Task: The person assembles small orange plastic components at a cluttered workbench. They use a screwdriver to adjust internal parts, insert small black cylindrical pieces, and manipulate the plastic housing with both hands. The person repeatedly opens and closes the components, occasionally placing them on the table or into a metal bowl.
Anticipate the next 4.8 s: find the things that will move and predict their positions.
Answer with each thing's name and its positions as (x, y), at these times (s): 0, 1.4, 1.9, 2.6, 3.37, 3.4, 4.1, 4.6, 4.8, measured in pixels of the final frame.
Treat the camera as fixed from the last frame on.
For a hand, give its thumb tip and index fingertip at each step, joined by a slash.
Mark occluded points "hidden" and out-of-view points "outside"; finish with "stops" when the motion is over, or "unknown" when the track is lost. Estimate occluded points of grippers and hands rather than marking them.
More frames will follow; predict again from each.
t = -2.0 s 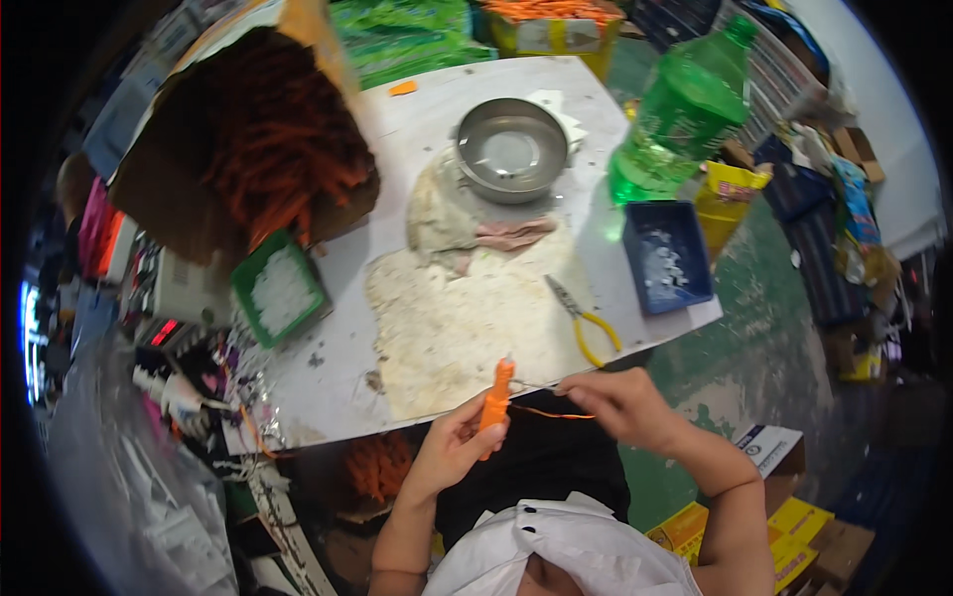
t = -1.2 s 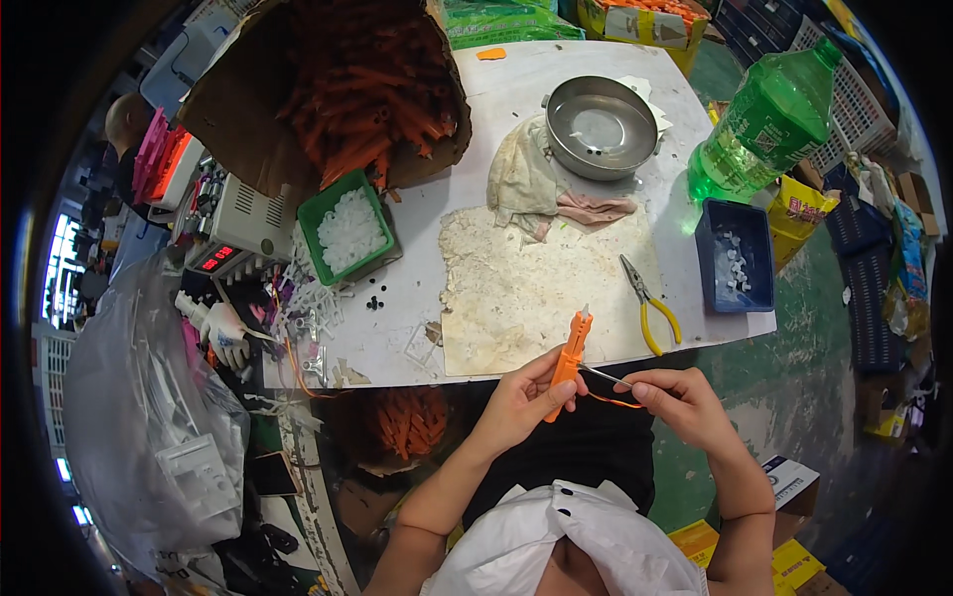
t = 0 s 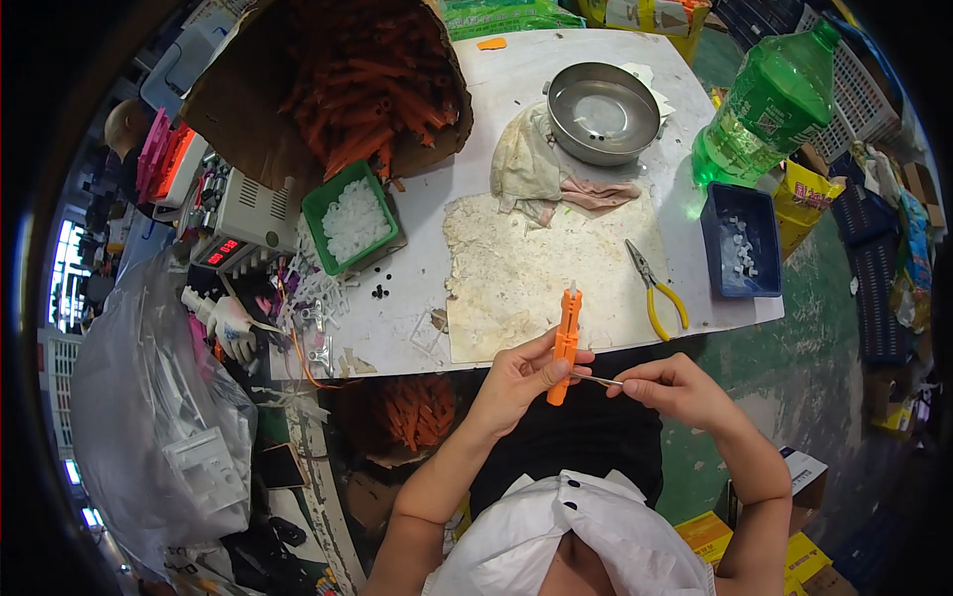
orange plastic housing with inner mechanism: (566, 346) (531, 327) (533, 330) (541, 334) (529, 321) (528, 320) (541, 348) (546, 351) (549, 337)
orange plastic housing cover: (567, 341) (528, 326) (530, 329) (539, 332) (531, 318) (530, 317) (543, 341) (549, 344) (551, 332)
small screwdriver with clear and blue handle: (612, 383) (600, 344) (603, 348) (605, 354) (614, 344) (613, 346) (596, 361) (595, 364) (598, 353)
left hand: (566, 361)/(572, 325) (530, 349)/(527, 296) (529, 348)/(534, 304) (534, 346)/(542, 312) (530, 342)/(531, 309) (526, 338)/(530, 308) (550, 358)/(547, 310) (555, 364)/(554, 317) (558, 343)/(555, 304)
right hand: (623, 393)/(613, 390) (628, 356)/(618, 337) (630, 359)/(621, 342) (622, 367)/(616, 349) (627, 362)/(618, 341) (628, 362)/(619, 340) (619, 367)/(602, 358) (621, 378)/(603, 359) (626, 374)/(611, 354)

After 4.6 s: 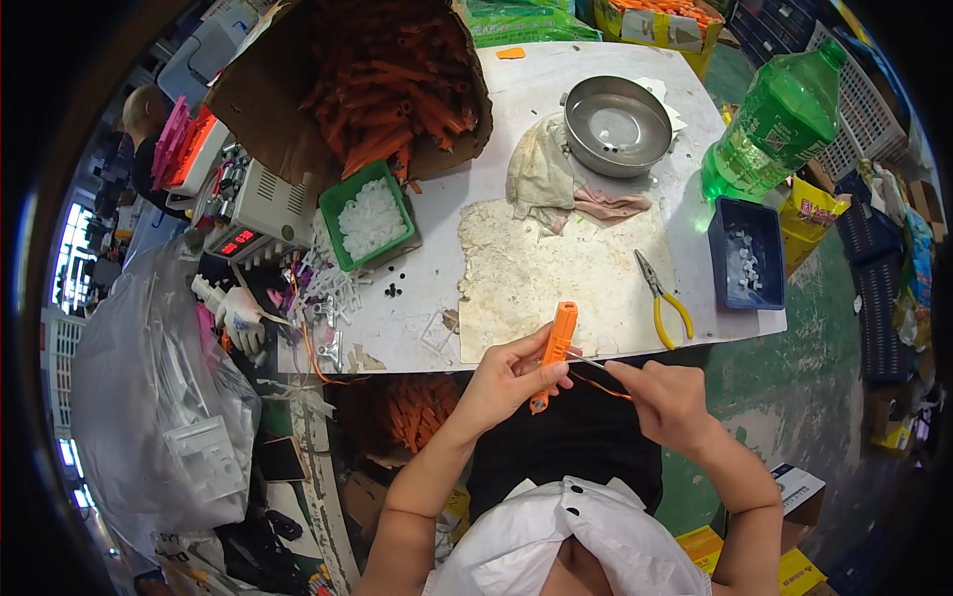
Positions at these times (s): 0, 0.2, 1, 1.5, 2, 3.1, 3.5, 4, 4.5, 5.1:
orange plastic housing with inner mechanism: (554, 355) (557, 341) (558, 334) (553, 318) (556, 320) (550, 321) (560, 325) stops
orange plastic housing cover: (557, 347) (560, 335) (561, 328) (550, 314) (552, 317) (560, 296) (591, 276) stops
small screwdriver with clear and blue handle: (603, 367) (606, 356) (603, 371) (611, 372) (603, 371) (622, 234) stops
left hand: (563, 367)/(563, 322) (566, 346)/(564, 309) (570, 339)/(563, 303) (557, 324)/(561, 290) (563, 325)/(563, 298) (485, 343)/(472, 312) (516, 337)/(514, 312) (523, 334)/(524, 316) stops
right hand: (627, 384)/(610, 364) (632, 379)/(617, 359) (630, 387)/(612, 367) (631, 383)/(620, 369) (635, 392)/(613, 371) (582, 320)/(579, 291) (801, 392)/(787, 350) (817, 504)/(856, 354) (838, 497)/(869, 387) (655, 390)/(671, 340)

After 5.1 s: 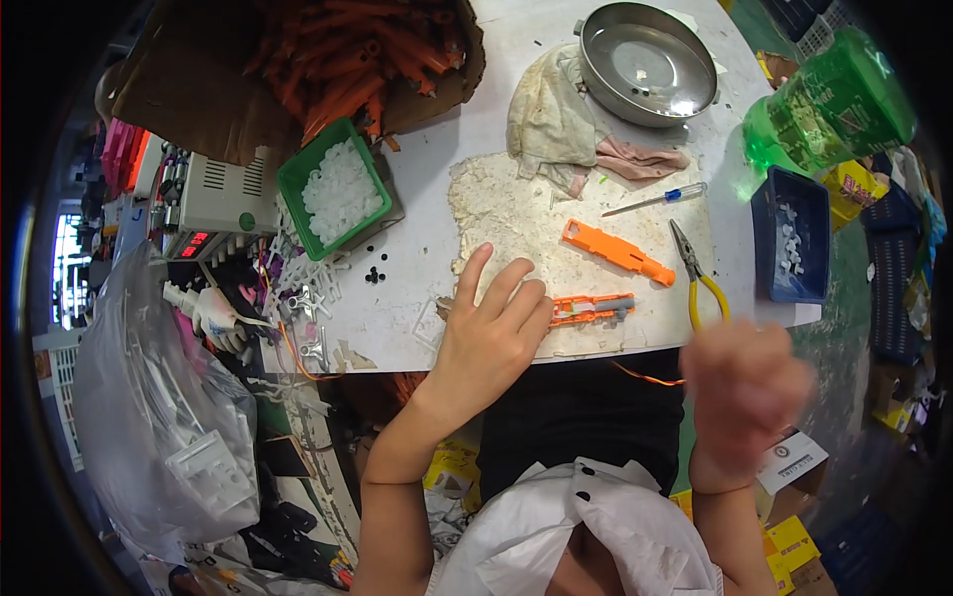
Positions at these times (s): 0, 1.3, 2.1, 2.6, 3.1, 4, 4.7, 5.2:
small silver motor: hidden hidden (530, 306) (526, 310) (526, 310) (530, 312) (539, 321) (600, 403)
left hand: (540, 321)/(542, 308) (544, 319)/(548, 299) (553, 345)/(552, 340) (596, 434)/(606, 429) (797, 353)/(805, 337) (525, 326)/(524, 300) (531, 332)/(523, 306) (605, 421)/(589, 377)
right hand: (704, 466)/(737, 416) (566, 329)/(572, 301) (570, 357)/(581, 326) (617, 435)/(623, 419) (801, 389)/(789, 388) (637, 311)/(646, 295) (563, 329)/(568, 294) (599, 417)/(612, 408)

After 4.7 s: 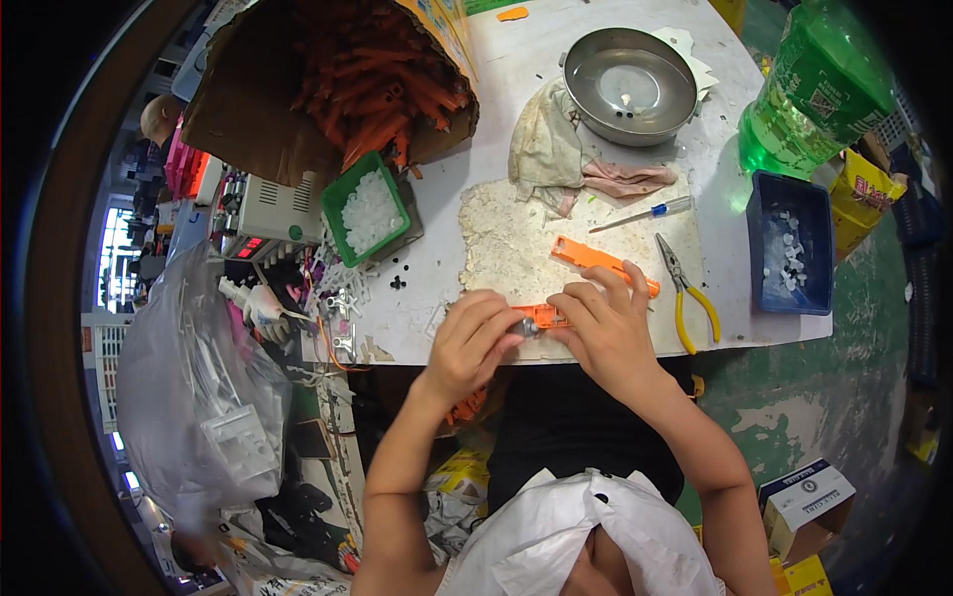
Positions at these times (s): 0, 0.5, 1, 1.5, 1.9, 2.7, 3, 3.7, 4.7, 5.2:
small silver motor: (526, 326) (562, 397) (563, 429) (567, 437) (563, 448) (528, 319) (532, 321) (539, 331) stops
left hand: (521, 337)/(513, 312) (568, 416)/(556, 374) (555, 441)/(564, 404) (556, 451)/(578, 410) (560, 466)/(572, 433) (529, 334)/(526, 309) (532, 336)/(531, 310) (547, 355)/(558, 330) stops
right hand: (554, 337)/(556, 303) (565, 413)/(574, 403) (560, 445)/(576, 435) (571, 449)/(580, 442) (571, 451)/(579, 438) (584, 351)/(596, 329) (573, 341)/(575, 314) stops

